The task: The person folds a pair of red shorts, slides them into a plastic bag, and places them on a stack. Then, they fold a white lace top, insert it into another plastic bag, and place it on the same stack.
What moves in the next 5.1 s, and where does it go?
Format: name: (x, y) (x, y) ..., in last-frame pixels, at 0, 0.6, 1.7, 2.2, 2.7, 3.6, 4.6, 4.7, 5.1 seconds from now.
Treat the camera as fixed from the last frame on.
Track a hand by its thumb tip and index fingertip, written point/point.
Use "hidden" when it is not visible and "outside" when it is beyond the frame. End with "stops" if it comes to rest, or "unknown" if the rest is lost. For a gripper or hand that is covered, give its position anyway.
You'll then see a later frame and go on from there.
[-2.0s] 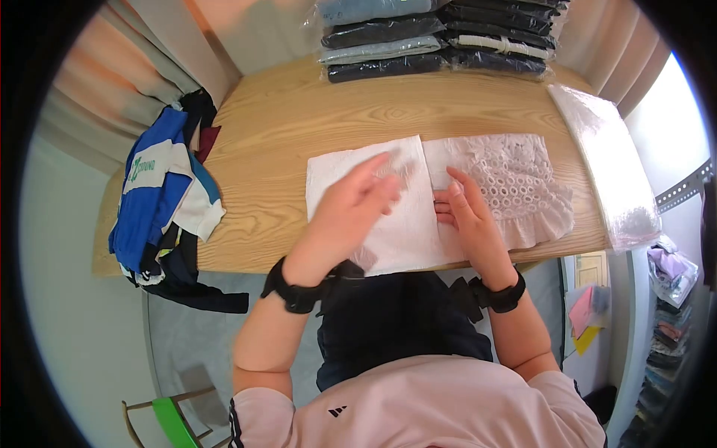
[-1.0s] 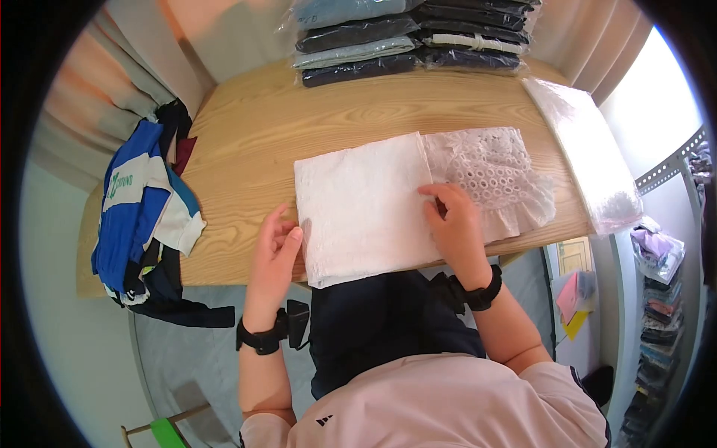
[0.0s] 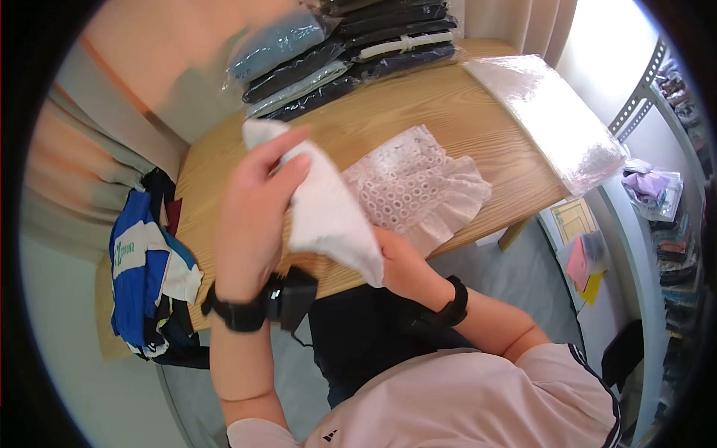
white lace top: (367, 204) (408, 187) (415, 191) (426, 188) (434, 189) (437, 141) (396, 213) (396, 214) (393, 207)
left hand: (308, 160)/(311, 135) (413, 226)/(404, 183) (471, 295)/(489, 267) (464, 289)/(482, 257) (412, 197)/(409, 157) (383, 190)/(407, 149) (383, 292)/(385, 251) (380, 289)/(385, 248) (355, 280)/(378, 243)
right hand: (356, 248)/(345, 232) (400, 218)/(381, 198) (470, 152)/(464, 165) (491, 172)/(482, 169) (468, 148)/(466, 158) (468, 108)/(455, 96) (474, 209)/(464, 177) (471, 241)/(467, 190) (457, 232)/(472, 177)

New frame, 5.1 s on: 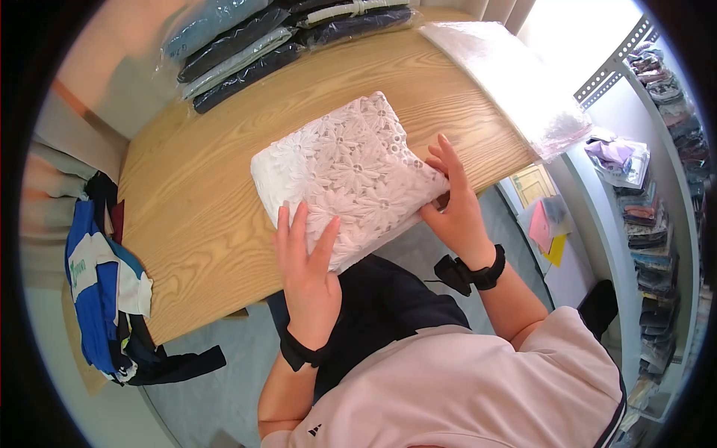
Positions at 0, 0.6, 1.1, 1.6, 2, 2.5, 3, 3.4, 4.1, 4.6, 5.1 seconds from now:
clear plastic bag: hidden hidden hidden hidden hidden hidden hidden (513, 68) (502, 12) (257, 240) (284, 275)
left hand: (314, 269)/(336, 222) (333, 270)/(344, 227) (343, 268)/(346, 231) (339, 273)/(345, 240) (341, 267)/(347, 235) stops
right hand: (424, 202)/(439, 140) (442, 204)/(420, 159) (317, 148)/(305, 138) (249, 166)/(254, 167) (326, 82)/(315, 72) (491, 99)/(499, 86) (503, 91)/(507, 92) (512, 86)/(506, 84) (513, 45)/(507, 45) (233, 248)/(233, 247) (341, 159)/(327, 145)

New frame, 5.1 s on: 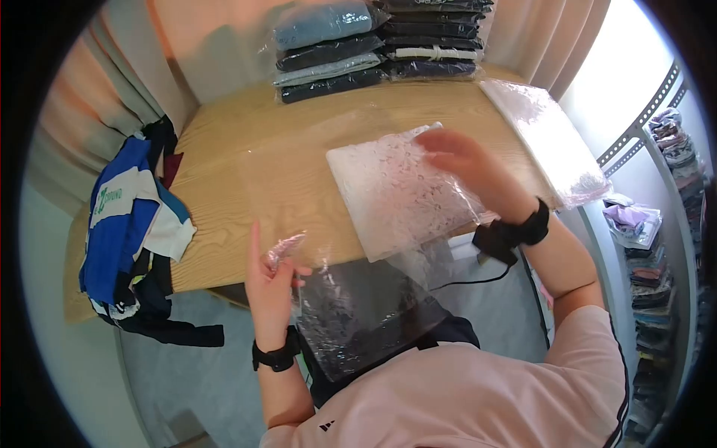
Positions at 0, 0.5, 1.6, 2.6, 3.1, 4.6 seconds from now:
white lace top: (401, 190) (400, 191) (485, 174) (438, 201) (359, 228) (279, 201)
clear plastic bag: (347, 246) (328, 231) (285, 181) (283, 180) (270, 179) (266, 189)
left hand: (285, 257)/(253, 223) (233, 260)/(201, 234) (326, 246)/(310, 219) (284, 243)/(278, 213) (275, 250)/(260, 206) (261, 259)/(255, 219)
right hand: (428, 160)/(417, 149) (427, 186)/(422, 174) (527, 184)/(507, 163) (486, 202)/(460, 168) (391, 206)/(367, 198) (336, 223)/(297, 202)

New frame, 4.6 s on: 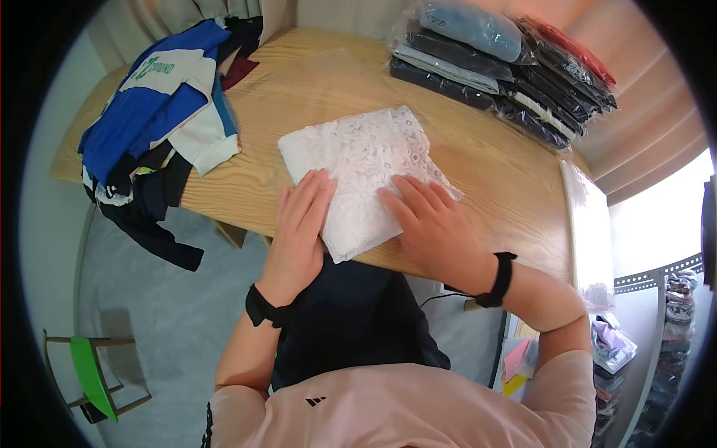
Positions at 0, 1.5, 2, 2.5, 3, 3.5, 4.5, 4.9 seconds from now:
white lace top: (364, 177) (294, 96) (303, 103) (403, 150) (420, 170) (419, 186) (421, 203) (411, 188)
clear plastic bag: (358, 157) (305, 134) (326, 153) (394, 208) (405, 232) (421, 192) (424, 205) (416, 193)
left hand: (310, 226)/(332, 184) (353, 287)/(344, 248) (239, 193)/(246, 208) (317, 238)/(315, 257) (337, 257)/(373, 231) (326, 242)/(337, 242) (329, 207)/(325, 224) (340, 208)/(331, 186)
right hand: (410, 231)/(387, 191) (329, 133)/(317, 107) (420, 130)/(422, 144) (503, 236)/(499, 252) (501, 267)/(497, 240) (508, 263)/(495, 263) (518, 256)/(522, 248) (418, 234)/(427, 210)

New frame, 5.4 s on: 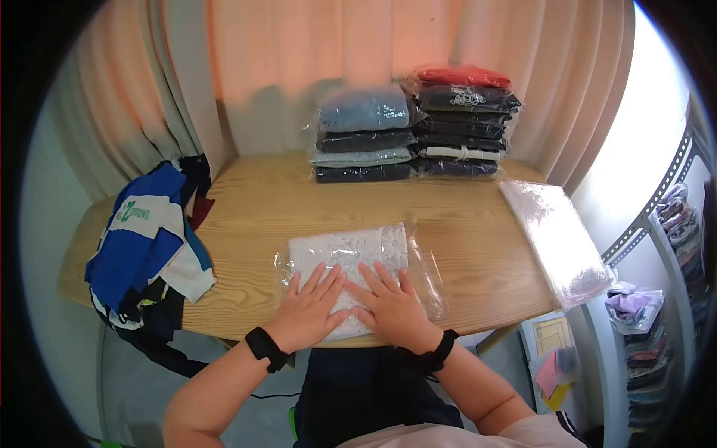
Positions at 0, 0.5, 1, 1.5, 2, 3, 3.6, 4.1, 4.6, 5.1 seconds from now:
white lace top: (351, 272) (351, 272) (351, 272) (351, 272) (349, 279) (355, 265) (359, 273) (360, 271) (361, 271) (376, 265)
clear plastic bag: (358, 274) (358, 274) (358, 274) (358, 274) (351, 281) (357, 266) (362, 273) (363, 273) (364, 272) (376, 267)
left hand: (344, 316)/(340, 278) (341, 312)/(340, 277) (335, 317)/(340, 279) (334, 314)/(339, 280) (294, 339)/(304, 316) (265, 280)/(264, 283) (286, 245)/(287, 262) (299, 279)/(299, 287) (300, 280)/(300, 285) (323, 278)/(330, 282)
right hand: (356, 310)/(349, 282) (357, 309)/(350, 280) (367, 308)/(364, 275) (368, 307)/(363, 272) (430, 319)/(421, 300) (460, 275)/(455, 272) (433, 233)/(423, 241) (443, 269)/(444, 275) (448, 303)/(452, 298) (406, 294)/(385, 288)

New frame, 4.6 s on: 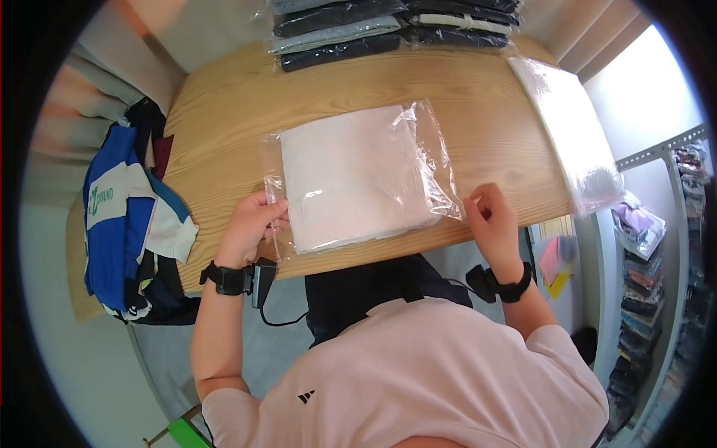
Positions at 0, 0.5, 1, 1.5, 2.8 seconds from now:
white lace top: (356, 178) (376, 174) (427, 149) hidden outside
clear plastic bag: (361, 178) (376, 176) (427, 156) hidden outside
left hand: (286, 201)/(287, 206) (312, 200)/(321, 202) (274, 228)/(278, 234) (281, 235)/(287, 237) (255, 229)/(261, 226)
right hand: (464, 208)/(469, 202) (416, 206)/(389, 196) (476, 151)/(455, 136) unknown

